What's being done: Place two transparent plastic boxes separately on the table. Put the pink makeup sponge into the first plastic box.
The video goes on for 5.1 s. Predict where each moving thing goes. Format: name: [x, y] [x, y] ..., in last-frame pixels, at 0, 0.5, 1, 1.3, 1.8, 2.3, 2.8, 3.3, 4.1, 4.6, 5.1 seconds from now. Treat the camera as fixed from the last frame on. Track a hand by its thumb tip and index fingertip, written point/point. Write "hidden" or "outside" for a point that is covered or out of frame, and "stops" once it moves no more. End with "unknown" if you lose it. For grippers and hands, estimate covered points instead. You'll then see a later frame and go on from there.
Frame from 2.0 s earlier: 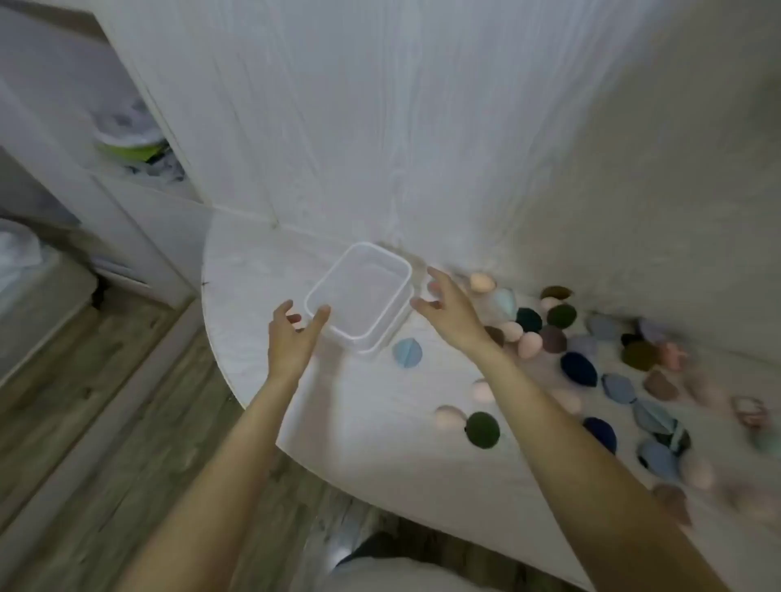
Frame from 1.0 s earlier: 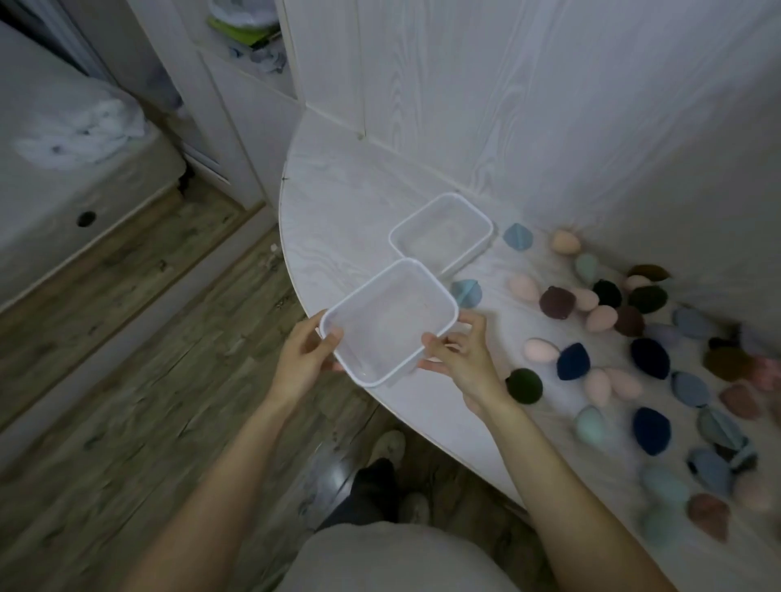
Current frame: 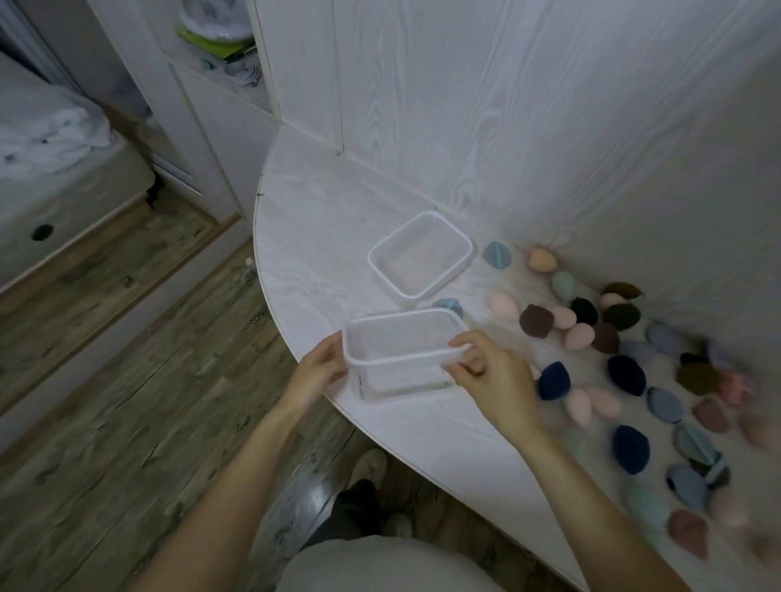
clear plastic box with hinged lid: [405, 356] [405, 342] [408, 333] [411, 319] stops
pink makeup sponge: [478, 386] [478, 386] [478, 386] [478, 386] [445, 372] [407, 356] [384, 376] [371, 385] hidden hidden hidden
pink makeup sponge: [578, 406] [578, 406] [578, 406] [578, 406] [575, 401] [538, 373] [457, 357] [439, 357] [398, 369] stops
pink makeup sponge: [522, 369] [522, 369] [522, 369] [522, 369] [522, 369] [522, 369] [522, 369] [522, 369] [507, 358] [495, 350] [423, 355]
left hand: [354, 356]/[356, 332] [349, 356]/[352, 319] [361, 348]/[353, 314] [438, 326]/[443, 303] [487, 386]/[497, 375] [409, 365]/[411, 344] [375, 375]/[395, 371] [362, 400]/[375, 386] [386, 384]/[401, 357] [402, 381]/[393, 366] [403, 381]/[405, 350]
right hand: [444, 365]/[451, 345] [450, 262]/[460, 245] [460, 289]/[477, 255] [495, 345]/[491, 329] [574, 405]/[590, 386] [536, 384]/[548, 365] [452, 369]/[461, 343] [433, 363]/[444, 345] [472, 353]/[469, 345] [491, 357]/[503, 345] [422, 348]/[433, 352]

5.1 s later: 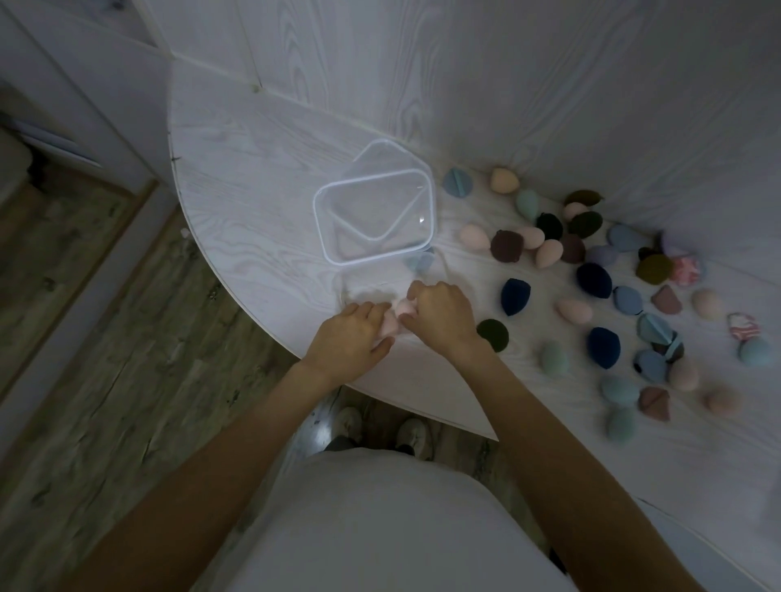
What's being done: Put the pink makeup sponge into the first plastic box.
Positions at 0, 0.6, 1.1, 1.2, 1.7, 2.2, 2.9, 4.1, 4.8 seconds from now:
pink makeup sponge: [388, 323] hidden hidden hidden hidden hidden hidden [451, 303] [451, 303]
pink makeup sponge: [473, 237] [474, 236] [454, 277] [431, 293] [425, 313] [428, 313] hidden [461, 298] [461, 298]
pink makeup sponge: [548, 253] [548, 253] [548, 253] [548, 253] [548, 253] [548, 253] [548, 253] [370, 298] hidden
pink makeup sponge: [575, 311] [575, 311] [575, 311] [575, 311] [575, 311] [575, 311] [570, 305] [450, 285] [385, 291]
left hand: [391, 339]/[386, 307] [407, 335]/[401, 312] [409, 333]/[405, 313] [405, 337]/[403, 317] [409, 330]/[409, 302] [410, 336]/[407, 303] [531, 264]/[538, 240] [353, 297]/[374, 287] [386, 327]/[362, 303]
right hand: [403, 302]/[414, 303] [489, 240]/[489, 223] [456, 292]/[459, 264] [432, 303]/[434, 280] [431, 302]/[445, 311] [436, 302]/[430, 299] [572, 314]/[579, 293] [454, 294]/[451, 272] [388, 296]/[392, 280]

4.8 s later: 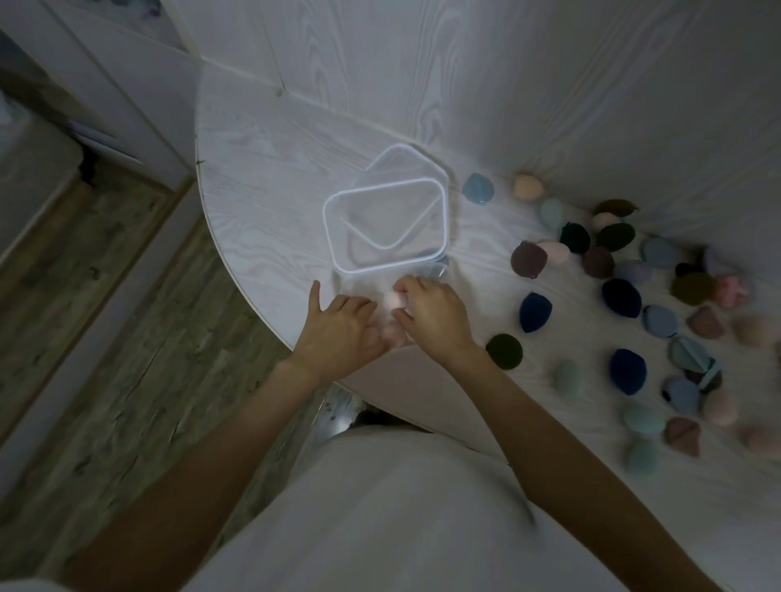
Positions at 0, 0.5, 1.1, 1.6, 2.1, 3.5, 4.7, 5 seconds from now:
pink makeup sponge: [394, 300] [390, 314] [434, 304] hidden hidden hidden hidden hidden
pink makeup sponge: [554, 251] [554, 251] [545, 249] [460, 286] [454, 300] [469, 293] stops
pink makeup sponge: [604, 221] [604, 221] [604, 221] [604, 221] [604, 221] [576, 242] [473, 286] [487, 298]
left hand: [389, 340]/[370, 312] [389, 356]/[384, 302] [433, 349]/[426, 299] [437, 347]/[417, 307] [438, 342]/[421, 301] [468, 334]/[461, 281] [468, 336]/[456, 287] [469, 337]/[460, 279]
right hand: [395, 307]/[400, 290] [408, 306]/[407, 295] [558, 259]/[555, 229] [467, 298]/[458, 275] [460, 297]/[451, 295] [565, 251]/[572, 233] [471, 290]/[480, 290] [504, 259]/[497, 243]

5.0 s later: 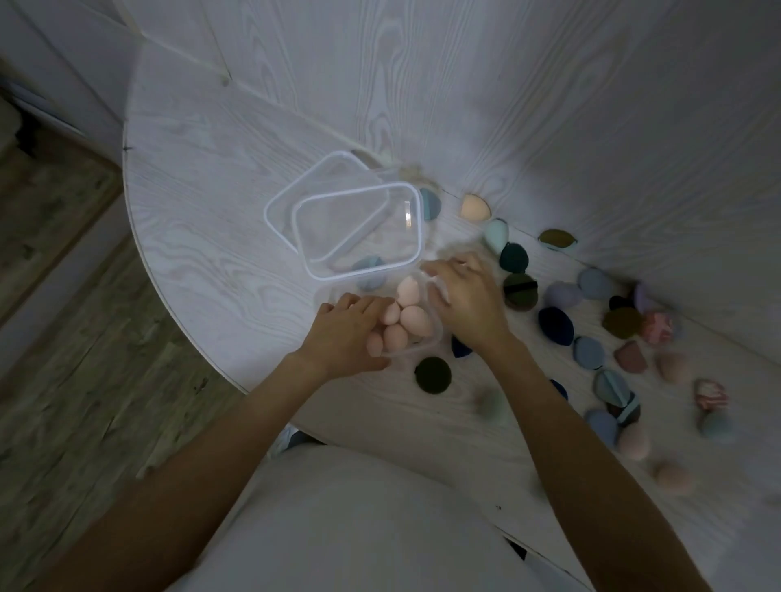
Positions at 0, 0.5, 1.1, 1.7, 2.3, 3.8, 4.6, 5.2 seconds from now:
peach makeup sponge: [475, 207] [468, 210] [440, 271] [396, 295] [409, 292] [425, 310] [462, 329] [462, 329]
pink makeup sponge: [633, 442] [633, 442] [633, 442] [633, 442] [633, 442] [633, 442] [629, 428] [438, 317]
left hand: [393, 360]/[391, 299] [395, 357]/[391, 297] [394, 358]/[389, 298] [391, 361]/[387, 306] [394, 362]/[390, 309] [404, 375]/[424, 322] [441, 384]/[460, 335] [433, 389]/[437, 343]
right hand: [434, 283]/[429, 266] [471, 222]/[478, 198] [431, 285]/[443, 257] [408, 308]/[400, 277] [412, 293]/[423, 276] [435, 324]/[434, 306] [629, 435]/[637, 422] [447, 326]/[446, 312]

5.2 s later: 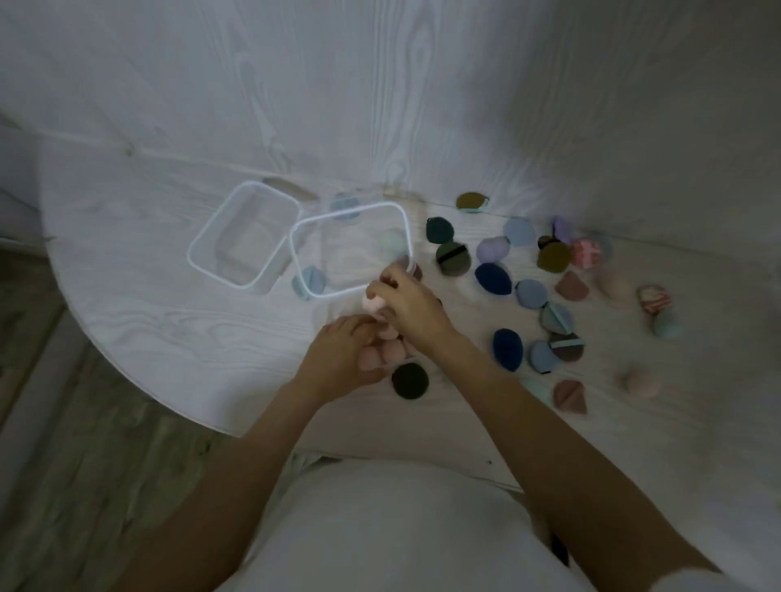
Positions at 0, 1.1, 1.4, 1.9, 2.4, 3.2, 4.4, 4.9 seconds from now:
clear plastic box with hinged lid: [362, 293] [362, 293] [362, 293] [362, 293] [362, 293] [362, 293] [362, 293] [373, 309]
pink makeup sponge: [642, 383] [642, 383] [642, 383] [653, 379] [576, 356] [344, 312] hidden [352, 319]
pink makeup sponge: [613, 284] [613, 284] [613, 284] [580, 292] [537, 302] [292, 323] hidden [332, 321]
left hand: [389, 371]/[383, 328] [376, 360]/[370, 323] [489, 334]/[496, 312] [597, 291]/[635, 278] [545, 311]/[534, 288] [307, 334]/[282, 318] [337, 328]/[342, 323] [311, 276]/[294, 254]
right hand: [383, 309]/[377, 296] [388, 321]/[380, 318] [569, 358]/[557, 342] [641, 377]/[642, 368] [565, 359]/[584, 343] [360, 326]/[354, 326] [365, 334]/[360, 332] [391, 272]/[382, 268]

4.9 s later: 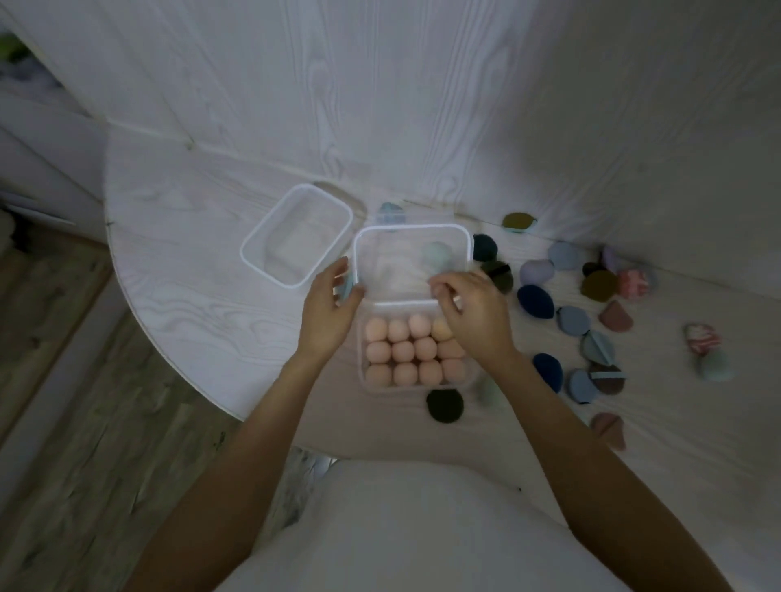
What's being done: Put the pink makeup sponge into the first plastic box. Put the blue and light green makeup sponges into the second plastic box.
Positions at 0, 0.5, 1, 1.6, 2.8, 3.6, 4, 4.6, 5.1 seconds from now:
clear plastic box with hinged lid: [414, 320] [408, 342] [401, 341] [307, 363] [303, 222] stops
clear plastic box with hinged lid: [297, 236] [297, 236] [297, 236] [297, 236] [346, 336] [354, 332] [343, 319] [339, 314] [339, 314]
pink makeup sponge: [378, 376] [378, 376] [370, 375] [269, 397] [296, 264] [296, 264] hidden hidden hidden
pink makeup sponge: [405, 375] [405, 375] [395, 371] [297, 393] [310, 249] [310, 249] hidden hidden hidden
pink makeup sponge: [430, 373] [430, 373] [419, 365] [322, 386] [321, 233] [321, 233] hidden hidden hidden
pink makeup sponge: [454, 370] [454, 370] [407, 374] [349, 379] [331, 219] [331, 219] hidden hidden hidden
pink makeup sponge: [378, 352] [372, 353] [367, 355] [266, 375] [282, 255] [282, 255] hidden hidden hidden
pink makeup sponge: [403, 352] [397, 351] [391, 350] [293, 371] [294, 241] [294, 241] hidden hidden hidden
pink makeup sponge: [425, 349] [418, 347] [412, 344] [317, 363] [306, 225] [306, 225] hidden hidden hidden
pink makeup sponge: [450, 349] hidden hidden [343, 361] [319, 209] [319, 209] hidden hidden hidden
peach makeup sponge: [442, 328] [434, 324] [427, 320] [334, 340] [306, 202] [306, 202] [306, 202] [306, 202] hidden
pink makeup sponge: [420, 325] [412, 324] [404, 323] [309, 341] [289, 214] [289, 214] [289, 214] hidden hidden
pink makeup sponge: [398, 328] [390, 330] [383, 331] [283, 350] [276, 233] [276, 233] hidden hidden hidden
pink makeup sponge: [376, 328] [368, 331] [360, 334] [260, 353] [262, 244] [262, 244] hidden hidden hidden
left hand: [361, 282]/[345, 259] [356, 316]/[354, 321] [379, 378]/[343, 318] [271, 392]/[247, 356] [330, 345]/[306, 309] [303, 310]/[312, 296] [279, 261]/[277, 284] [381, 336]/[389, 326] [508, 364]/[513, 331]
right hand: [442, 286]/[433, 280] [459, 305]/[434, 320] [416, 387]/[419, 331] [321, 254]/[353, 239] [362, 354]/[383, 321] [393, 353]/[391, 305] [373, 360]/[398, 296] [405, 345]/[411, 315] [557, 395]/[565, 371]

